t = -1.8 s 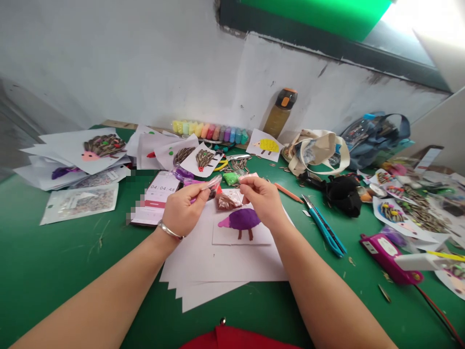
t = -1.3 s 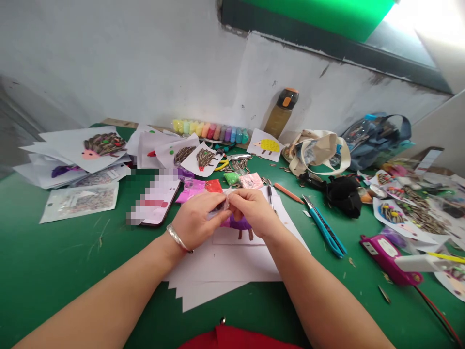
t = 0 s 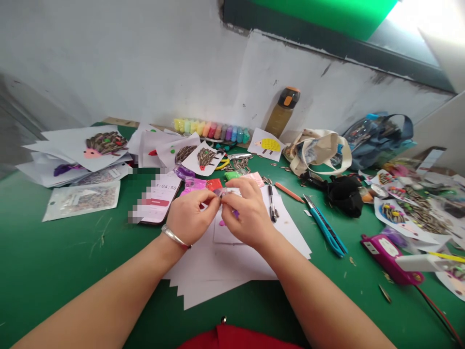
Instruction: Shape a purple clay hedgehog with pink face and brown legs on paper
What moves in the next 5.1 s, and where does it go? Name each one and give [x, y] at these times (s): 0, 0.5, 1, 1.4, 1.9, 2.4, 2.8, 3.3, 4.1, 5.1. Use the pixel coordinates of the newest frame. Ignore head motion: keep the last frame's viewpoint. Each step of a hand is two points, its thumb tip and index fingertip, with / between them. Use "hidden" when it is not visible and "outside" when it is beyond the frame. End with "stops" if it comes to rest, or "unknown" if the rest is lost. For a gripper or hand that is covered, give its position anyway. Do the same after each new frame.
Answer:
small clear bag of black clay: [222, 197] [221, 194] [219, 205] [222, 207] [222, 208] [220, 205] [212, 198] [210, 196] [213, 202] [214, 200]
left hand: [219, 197]/[220, 202] [229, 204]/[225, 182] [231, 211]/[230, 192] [234, 215]/[235, 193] [236, 218]/[237, 196] [234, 213]/[231, 197] [224, 201]/[219, 191] [219, 198]/[212, 187] [222, 203]/[215, 189] [222, 201]/[217, 189]
right hand: [228, 202]/[221, 205] [233, 194]/[222, 195] [232, 206]/[226, 210] [233, 213]/[231, 218] [236, 221]/[236, 226] [233, 214]/[239, 219] [237, 193]/[238, 197] [243, 185]/[246, 194] [249, 202]/[254, 211] [258, 200]/[256, 200]

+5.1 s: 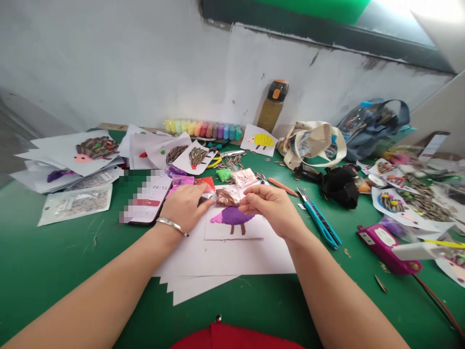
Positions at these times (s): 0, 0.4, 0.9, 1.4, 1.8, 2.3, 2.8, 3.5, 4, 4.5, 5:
left hand: [213, 198]/[208, 187] [223, 197]/[217, 187] [209, 200]/[213, 200] [210, 199]/[211, 205] stops
right hand: [245, 195]/[244, 196] [254, 191]/[253, 194] [247, 191]/[248, 197] [244, 196]/[242, 194] [241, 198]/[240, 203] [222, 212]/[220, 220] [217, 217]/[217, 223] [231, 218]/[217, 219] stops

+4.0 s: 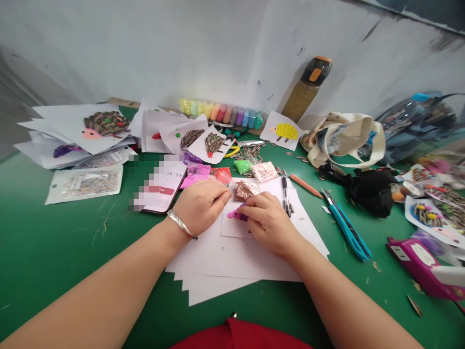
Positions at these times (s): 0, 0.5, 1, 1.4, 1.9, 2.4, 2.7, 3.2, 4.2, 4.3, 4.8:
left hand: [229, 193]/[229, 200] [229, 192]/[229, 199] [230, 192]/[229, 199] [229, 192]/[229, 200] [233, 195]/[235, 198] [233, 198]/[235, 201] [233, 198]/[235, 200] [223, 202]/[235, 205] [218, 211]/[230, 215] [219, 207]/[231, 209] [220, 193]/[223, 173]
right hand: [251, 215]/[235, 217] [249, 216]/[234, 217] [250, 216]/[235, 216] [251, 214]/[236, 215] [253, 215]/[237, 216] [248, 217]/[235, 219] [251, 214]/[237, 216] [254, 214]/[238, 214] [256, 215]/[241, 218] [256, 214]/[240, 217] [267, 201]/[249, 197]

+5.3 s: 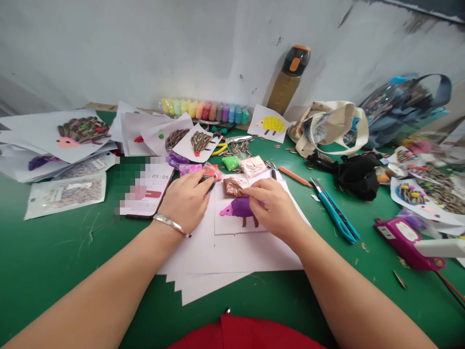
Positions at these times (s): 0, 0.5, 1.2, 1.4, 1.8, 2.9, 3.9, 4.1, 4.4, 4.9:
small clear bag of black clay: [206, 182] [220, 183] [226, 191] [223, 193] [220, 195] [213, 190] [217, 195] stops
bag of bright pink clay: [190, 170] [208, 170] [227, 176] stops
left hand: [208, 191]/[215, 178] [217, 195]/[229, 184] [229, 202]/[230, 167] [225, 200]/[227, 169] [228, 200]/[228, 179] [220, 187]/[220, 170] [228, 192]/[224, 177] stops
right hand: [254, 196]/[238, 194] [249, 186]/[243, 176] [245, 187]/[243, 185] [239, 196]/[237, 189] [237, 209]/[243, 207] [239, 219]/[236, 221] [241, 204]/[238, 205] [235, 205]/[229, 202] [236, 204]/[227, 201] [244, 199]/[232, 198]

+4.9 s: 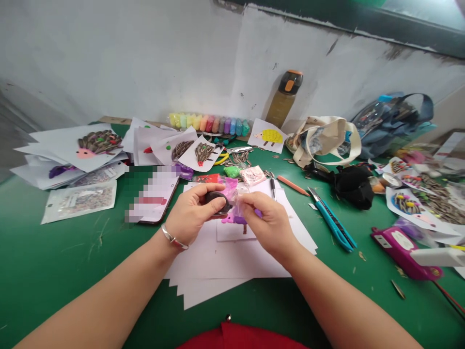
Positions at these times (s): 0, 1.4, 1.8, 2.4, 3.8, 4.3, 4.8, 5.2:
left hand: [230, 200]/[225, 189] [234, 203]/[230, 191] [238, 211]/[233, 189] [238, 212]/[232, 190] [215, 190]/[215, 183] [222, 198]/[221, 186] [225, 199]/[223, 187] [227, 202]/[226, 189]
right hand: [245, 206]/[234, 205] [242, 209]/[233, 211] [239, 209]/[232, 215] [240, 210]/[232, 216] [250, 190]/[247, 197] [246, 198]/[244, 199] [245, 203]/[241, 204] [245, 202]/[242, 201]

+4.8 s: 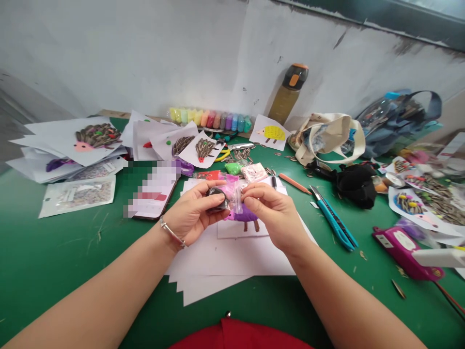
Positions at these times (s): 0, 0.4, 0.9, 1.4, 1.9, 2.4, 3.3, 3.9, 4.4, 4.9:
small clear bag of black clay: [221, 199] [223, 202] [221, 201] [224, 204] [228, 206] [223, 206] [226, 203] [222, 201] [215, 190] [218, 195]
left hand: [227, 196]/[225, 183] [228, 199]/[227, 186] [225, 199]/[226, 187] [230, 202]/[231, 192] [242, 209]/[237, 193] [240, 216]/[236, 193] [246, 214]/[239, 189] [240, 208]/[236, 191] [222, 183]/[216, 179] [226, 186]/[221, 182]
right hand: [247, 200]/[243, 201] [247, 199]/[244, 198] [243, 205]/[239, 207] [245, 202]/[238, 205] [243, 208]/[237, 212] [242, 209]/[234, 213] [245, 209]/[239, 216] [242, 199]/[241, 207] [243, 199]/[244, 206] [241, 203]/[236, 197]

